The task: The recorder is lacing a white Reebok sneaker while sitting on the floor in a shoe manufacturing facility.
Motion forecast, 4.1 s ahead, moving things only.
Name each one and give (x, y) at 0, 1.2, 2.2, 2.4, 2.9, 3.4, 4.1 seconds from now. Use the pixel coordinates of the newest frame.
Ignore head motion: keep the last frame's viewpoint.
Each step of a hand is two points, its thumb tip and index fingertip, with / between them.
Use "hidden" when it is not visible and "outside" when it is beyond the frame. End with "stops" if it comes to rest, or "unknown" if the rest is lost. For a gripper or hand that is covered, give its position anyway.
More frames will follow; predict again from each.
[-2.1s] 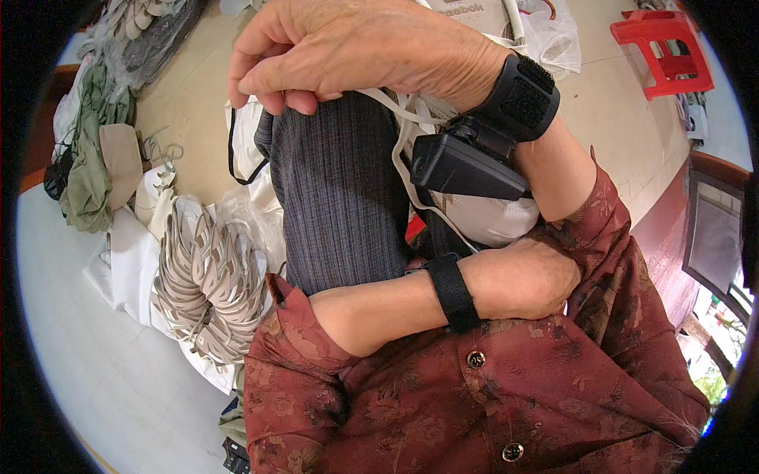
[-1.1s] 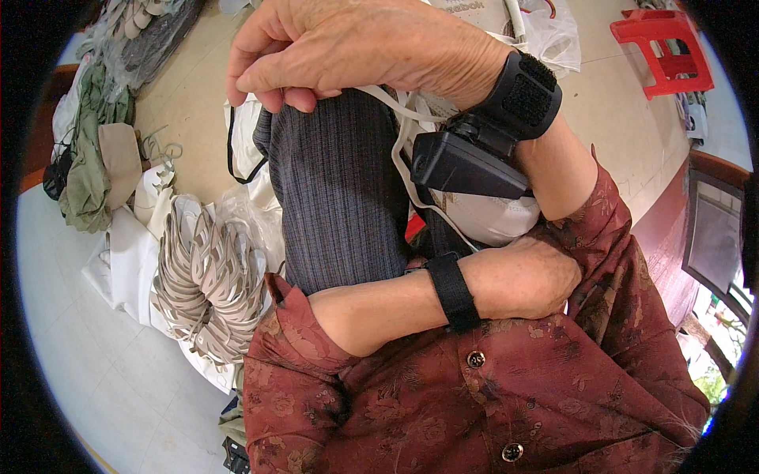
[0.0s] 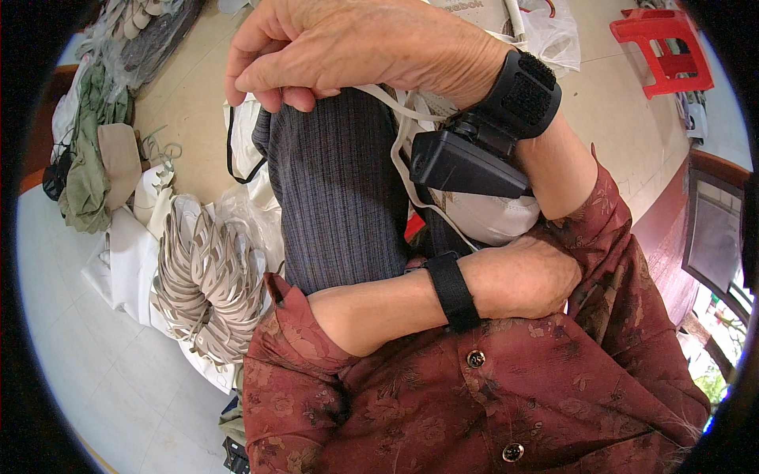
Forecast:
right hand: (248, 99)/(258, 103) (248, 95)/(255, 104) (240, 85)/(262, 105) (265, 64)/(290, 76) (251, 73)/(267, 95) (248, 71)/(267, 95) (254, 73)/(271, 96)

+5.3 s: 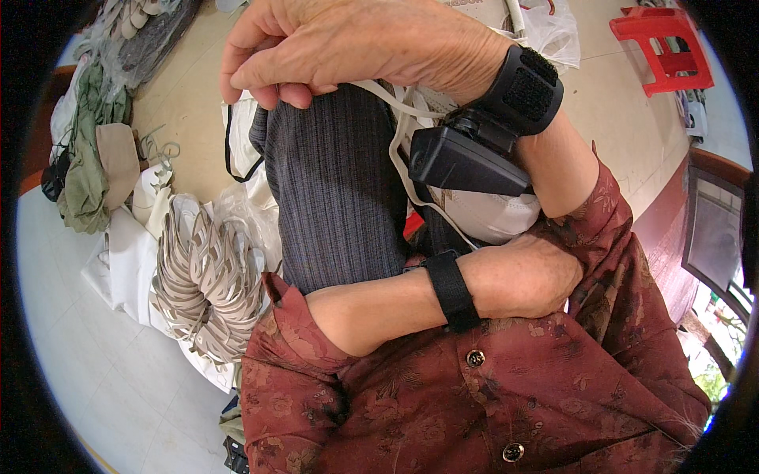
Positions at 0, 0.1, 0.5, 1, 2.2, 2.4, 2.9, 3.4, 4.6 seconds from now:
right hand: (236, 103)/(244, 109) (231, 101)/(248, 105) (258, 66)/(283, 78) (250, 70)/(268, 93) (244, 99)/(250, 102) (239, 99)/(248, 104) (247, 97)/(256, 102) (244, 77)/(261, 89) (239, 82)/(261, 97)

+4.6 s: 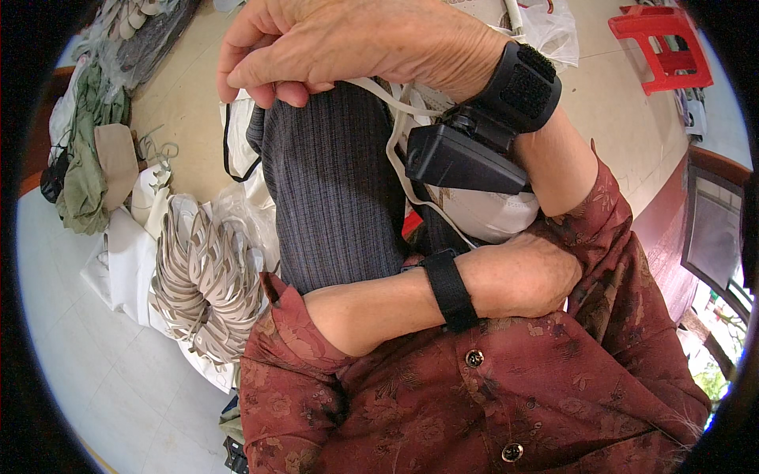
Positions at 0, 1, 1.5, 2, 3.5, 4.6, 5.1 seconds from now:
flat white shoelace: (402, 113) (395, 117) (444, 72) (472, 56) (459, 58) stops
left hand: (552, 301)/(547, 284) (549, 296)/(540, 279) (559, 280)/(543, 270) (380, 102)/(386, 99) (371, 83)/(370, 88) (312, 60)/(320, 72) (319, 59)/(323, 71)
right hand: (235, 80)/(258, 95) (243, 78)/(238, 92) outside (554, 11)/outside (547, 53)/(523, 55) (529, 34)/(511, 46) (519, 27)/(507, 39)

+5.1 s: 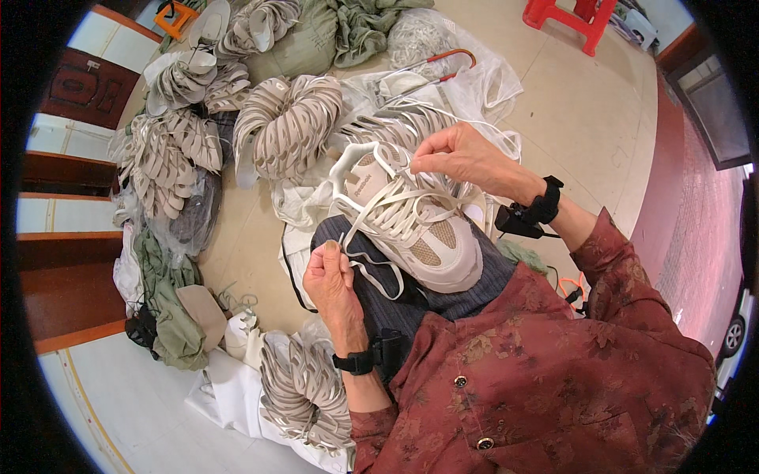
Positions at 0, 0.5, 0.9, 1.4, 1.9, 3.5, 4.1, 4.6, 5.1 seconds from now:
flat white shoelace: (397, 205) (396, 206) (397, 208) (392, 212) (385, 221) stops
left hand: (330, 242)/(336, 246) (328, 241)/(335, 249) (329, 240)/(337, 246) (332, 239)/(341, 245) (333, 242)/(340, 258) (338, 223)/(346, 228) (342, 217)/(353, 226) (345, 216)/(345, 224) (342, 218)/(339, 227)
right hand: (416, 167)/(418, 173) (411, 164)/(415, 169) (407, 167)/(407, 164) (404, 177)/(387, 168) (381, 187)/(377, 178) (369, 195)/(373, 193) (373, 202)/(364, 198) stops

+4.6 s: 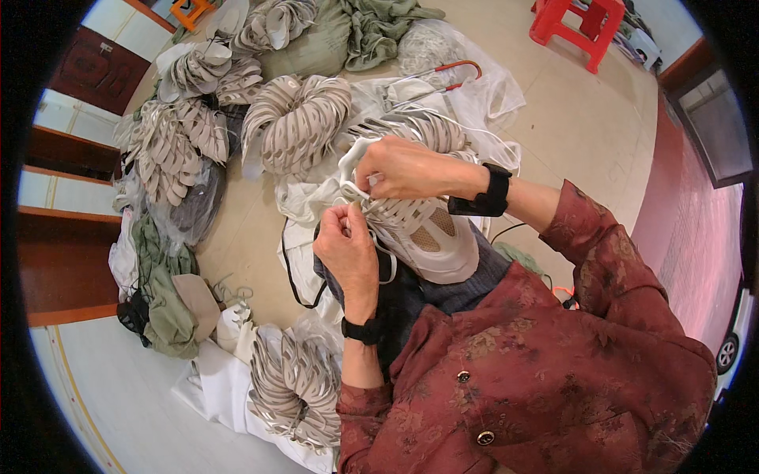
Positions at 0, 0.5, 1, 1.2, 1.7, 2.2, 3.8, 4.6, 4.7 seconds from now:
flat white shoelace: (394, 210) (393, 210) (394, 210) (393, 211) (385, 220) (390, 211) (395, 191) (401, 190) (403, 189)
left hand: (352, 204)/(351, 213) (349, 206)/(345, 214) (352, 197)/(352, 205) (351, 199)/(346, 195) (338, 204)/(340, 182) (335, 212)/(347, 186) (357, 205)/(360, 198) (369, 173)/(375, 164) (373, 173)/(379, 162)
right hand: (378, 190)/(369, 186) (379, 195)/(367, 189) (381, 196)/(367, 191) (375, 192)/(368, 191) (376, 199)/(375, 189) (383, 181)/(383, 174) (436, 46)/(432, 39) (414, 156)/(411, 150) (416, 160)/(412, 152)

